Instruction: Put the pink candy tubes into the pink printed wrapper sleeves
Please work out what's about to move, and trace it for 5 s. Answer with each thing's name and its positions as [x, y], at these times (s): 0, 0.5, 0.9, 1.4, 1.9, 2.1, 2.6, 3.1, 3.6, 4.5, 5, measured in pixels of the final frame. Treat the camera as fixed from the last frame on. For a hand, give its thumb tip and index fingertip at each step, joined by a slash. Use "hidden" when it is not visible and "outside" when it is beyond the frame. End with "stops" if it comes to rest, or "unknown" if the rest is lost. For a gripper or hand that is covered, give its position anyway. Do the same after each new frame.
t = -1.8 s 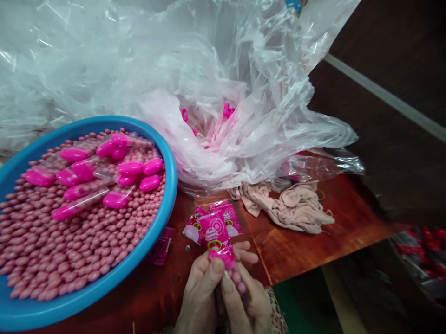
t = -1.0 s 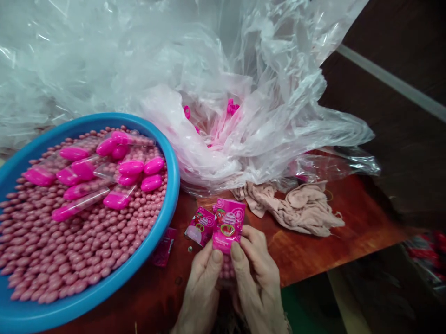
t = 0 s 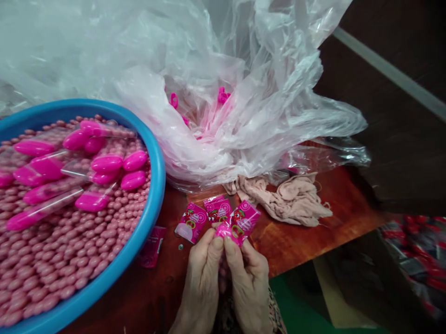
clear candy tube with pink cap: [224, 255] [233, 244] [228, 244] [225, 240] [221, 230] [211, 231] [228, 236] [225, 238] [219, 239] [218, 231] [218, 224]
pink printed wrapper sleeve: [242, 221] [271, 226] [259, 224] [256, 219] [242, 198] [239, 205] [256, 207] [252, 215] [244, 209] [246, 202] [241, 196]
left hand: [225, 233]/[228, 246] [235, 248]/[240, 243] [233, 246]/[234, 239] [229, 244]/[233, 243] [218, 228]/[211, 207] [216, 232]/[207, 213] [230, 232]/[227, 220] [231, 236]/[229, 229] [227, 237]/[219, 228] [222, 227]/[219, 220] [219, 223]/[214, 205]
right hand: [224, 236]/[220, 252] [238, 226]/[233, 231] [222, 233]/[218, 231] [216, 229]/[211, 226] [235, 219]/[223, 238] [214, 225]/[212, 248] [236, 218]/[216, 212] [222, 221]/[214, 214] [208, 222]/[200, 222] [226, 218]/[223, 217] [212, 221]/[208, 220]

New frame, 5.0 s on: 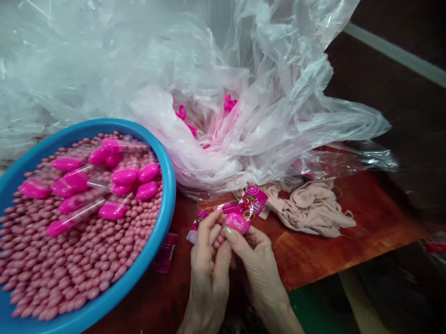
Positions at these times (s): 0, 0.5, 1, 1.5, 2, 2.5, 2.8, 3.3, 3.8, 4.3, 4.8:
clear candy tube with pink cap: [226, 234] [233, 247] [234, 253] [223, 253] [230, 263] [228, 245] [230, 248] [226, 247] [217, 244] [218, 236] [213, 253]
pink printed wrapper sleeve: [249, 206] [235, 216] [225, 220] [206, 221] [218, 230] [215, 214] [217, 216] [218, 217] [208, 212] [212, 209] [222, 224]
left hand: [227, 233]/[222, 214] [220, 230]/[227, 225] [224, 229]/[236, 230] [224, 233]/[233, 230] [238, 254]/[251, 241] [215, 225]/[240, 228] [216, 229]/[238, 228] [212, 228]/[234, 233] [205, 226]/[221, 235] [216, 235]/[225, 219] [217, 253]/[224, 239]
right hand: [220, 231]/[217, 229] [229, 253]/[229, 230] [227, 256]/[224, 239] [219, 261]/[218, 237] [224, 270]/[223, 250] [219, 248]/[220, 261] [220, 251]/[218, 251] [217, 245]/[214, 249] [225, 231]/[214, 234] [227, 229]/[224, 227] [231, 246]/[229, 224]

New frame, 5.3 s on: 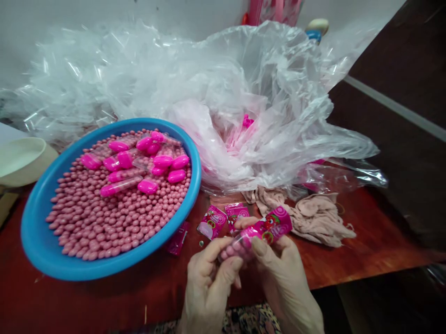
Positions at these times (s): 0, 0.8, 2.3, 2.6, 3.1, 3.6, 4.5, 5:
clear candy tube with pink cap: [236, 248] [232, 265] [242, 296] [239, 297] [238, 296] [217, 287] [223, 258] [224, 269]
pink printed wrapper sleeve: [274, 225] [274, 242] [248, 248] [240, 248] [243, 248] [218, 246] [206, 230] [209, 237]
left hand: [239, 251]/[242, 247] [241, 267]/[242, 257] [232, 270]/[237, 276] [234, 277]/[234, 270] [231, 275]/[233, 275] [217, 250]/[217, 251] [212, 240]/[230, 239] [216, 248]/[233, 251]
right hand: [249, 236]/[244, 230] [241, 243]/[227, 238] [246, 273]/[231, 289] [244, 266]/[228, 281] [243, 270]/[231, 271] [210, 272]/[204, 265] [222, 272]/[211, 263] [221, 279]/[217, 257]

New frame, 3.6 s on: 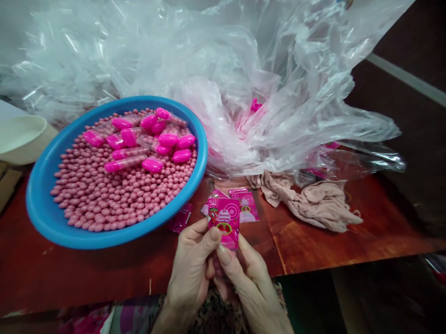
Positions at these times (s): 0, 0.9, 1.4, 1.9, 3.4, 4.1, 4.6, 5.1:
clear candy tube with pink cap: [223, 260] [228, 235] [228, 246] [230, 256] [232, 241] [230, 245] [239, 241] [244, 252]
pink printed wrapper sleeve: [224, 223] [212, 208] [215, 216] [216, 221] [226, 207] [231, 212] [235, 209] [241, 214]
left hand: [224, 225]/[223, 227] [218, 218]/[236, 217] [222, 226]/[239, 229] [227, 234]/[244, 233] [226, 219]/[239, 230] [222, 220]/[233, 250] [234, 220]/[239, 241] [242, 229]/[245, 241]
right hand: [216, 247]/[209, 242] [227, 248]/[215, 241] [226, 254]/[221, 236] unknown

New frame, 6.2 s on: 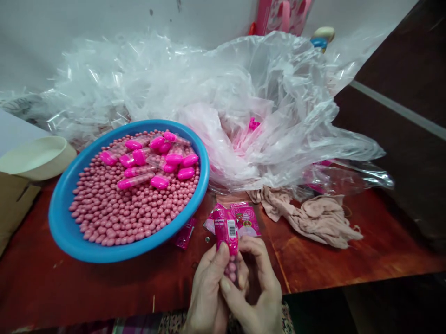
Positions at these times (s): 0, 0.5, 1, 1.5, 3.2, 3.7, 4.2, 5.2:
clear candy tube with pink cap: [231, 263] [227, 270] [231, 250] [234, 255] [229, 243] [230, 239] [242, 243] [231, 241]
pink printed wrapper sleeve: [226, 232] [225, 232] [229, 217] [233, 221] [226, 213] [227, 212] [224, 222] [213, 217]
left hand: [229, 240]/[238, 258] [227, 242]/[234, 250] [226, 229]/[245, 242] [231, 230]/[242, 251] [230, 232]/[233, 241] [231, 227]/[232, 230] [239, 234]/[231, 220] [224, 221]/[232, 223]
right hand: [229, 266]/[235, 247] [231, 257]/[225, 241] [311, 220]/[307, 221] [253, 239]/[233, 231] unknown

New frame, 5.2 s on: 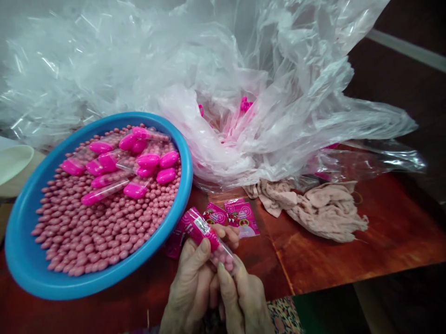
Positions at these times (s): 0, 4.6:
clear candy tube with pink cap: [221, 254] [225, 272]
pink printed wrapper sleeve: [197, 228] [210, 238]
left hand: [210, 233]/[221, 233] [214, 254]/[234, 264]

